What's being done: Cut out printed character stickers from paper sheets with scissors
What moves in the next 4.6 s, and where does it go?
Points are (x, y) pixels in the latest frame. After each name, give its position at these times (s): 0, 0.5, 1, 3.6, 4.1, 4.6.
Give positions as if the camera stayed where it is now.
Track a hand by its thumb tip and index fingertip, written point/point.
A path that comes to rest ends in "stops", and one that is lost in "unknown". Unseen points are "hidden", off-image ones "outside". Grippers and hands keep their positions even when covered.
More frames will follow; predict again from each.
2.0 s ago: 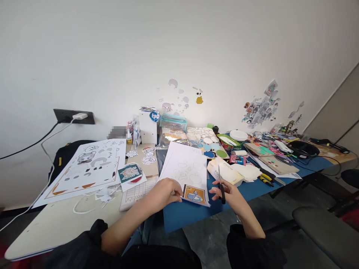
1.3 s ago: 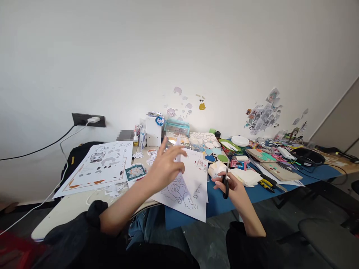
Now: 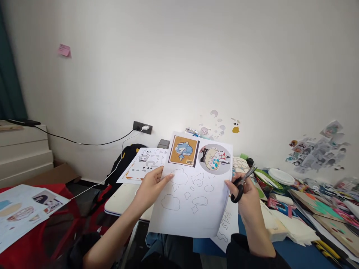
black-handled scissors: (241, 183) (235, 181) (227, 186) hidden hidden (232, 173)
sheet with blue character on orange square and round picture: (192, 185) (186, 187) (182, 188) (172, 186) stops
left hand: (175, 174)/(175, 171) (170, 173)/(172, 169) (166, 172)/(168, 170) (160, 171)/(159, 165) (162, 172)/(159, 164) (159, 173)/(160, 165)
right hand: (227, 180)/(236, 179) (221, 179)/(229, 177) (215, 183)/(219, 184) unknown

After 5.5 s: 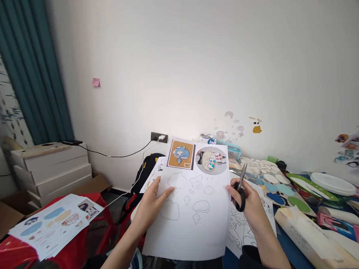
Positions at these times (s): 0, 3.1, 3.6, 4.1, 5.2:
black-handled scissors: (240, 188) hidden hidden hidden (351, 257)
sheet with blue character on orange square and round picture: (191, 199) (169, 174) stops
sheet with line drawings and pink character: (240, 223) hidden (246, 213) (256, 227) (273, 236)

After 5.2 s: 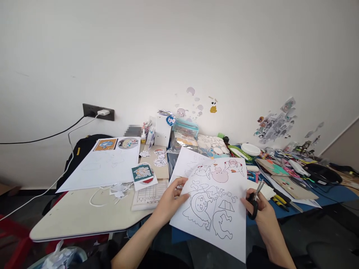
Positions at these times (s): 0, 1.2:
black-handled scissors: (255, 200) (238, 206)
sheet with line drawings and pink character: (213, 200) (199, 192)
left hand: (189, 193)/(189, 182) (172, 178)/(178, 173)
right hand: (241, 196)/(247, 193) (226, 203)/(231, 199)

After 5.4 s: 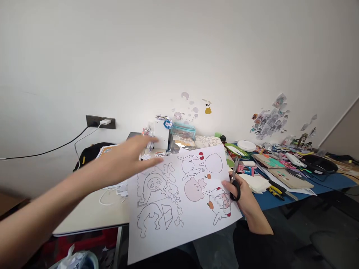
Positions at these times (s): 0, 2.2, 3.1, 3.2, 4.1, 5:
black-handled scissors: (234, 182) (214, 186) (216, 188) (216, 188) (247, 156) (239, 151)
sheet with line drawings and pink character: (181, 200) hidden (108, 168) stops
sheet with Halloween pumpkin pictures: hidden (191, 176) (195, 177) (195, 177) (201, 161) (194, 169)
right hand: (223, 180)/(222, 174) (208, 184)/(205, 183) (210, 186)/(208, 184) (210, 186)/(208, 184) (227, 159)/(234, 146) (223, 149)/(231, 148)

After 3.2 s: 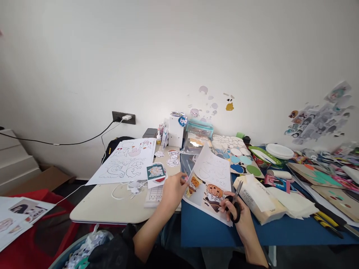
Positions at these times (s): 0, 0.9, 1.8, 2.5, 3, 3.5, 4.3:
black-handled scissors: (234, 202) (296, 175) (276, 162) (254, 180) (237, 184) (230, 189) (229, 195)
sheet with Halloween pumpkin pictures: (209, 183) (216, 171) (207, 178) (193, 180) (181, 178) (180, 174) (182, 177)
left hand: (187, 183)/(188, 178) (203, 150)/(193, 155) (174, 164)/(175, 156) (174, 172)/(176, 176) (165, 169)/(166, 169) (163, 168)/(163, 169) (160, 170)/(161, 172)
right hand: (226, 198)/(224, 194) (258, 175)/(270, 156) (250, 157)/(262, 156) (235, 177)/(243, 173) (221, 182)/(228, 179) (215, 187)/(221, 186) (213, 191)/(222, 194)

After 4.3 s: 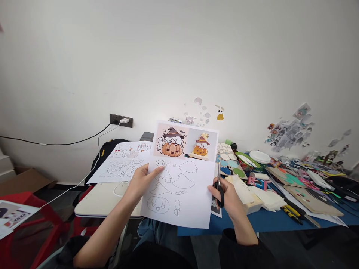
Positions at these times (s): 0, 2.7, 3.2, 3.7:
sheet with Halloween pumpkin pictures: (182, 173) (125, 164) stops
left hand: (165, 166)/(164, 169) (120, 159)/(115, 157) (117, 158)/(111, 156) (111, 151)/(108, 151)

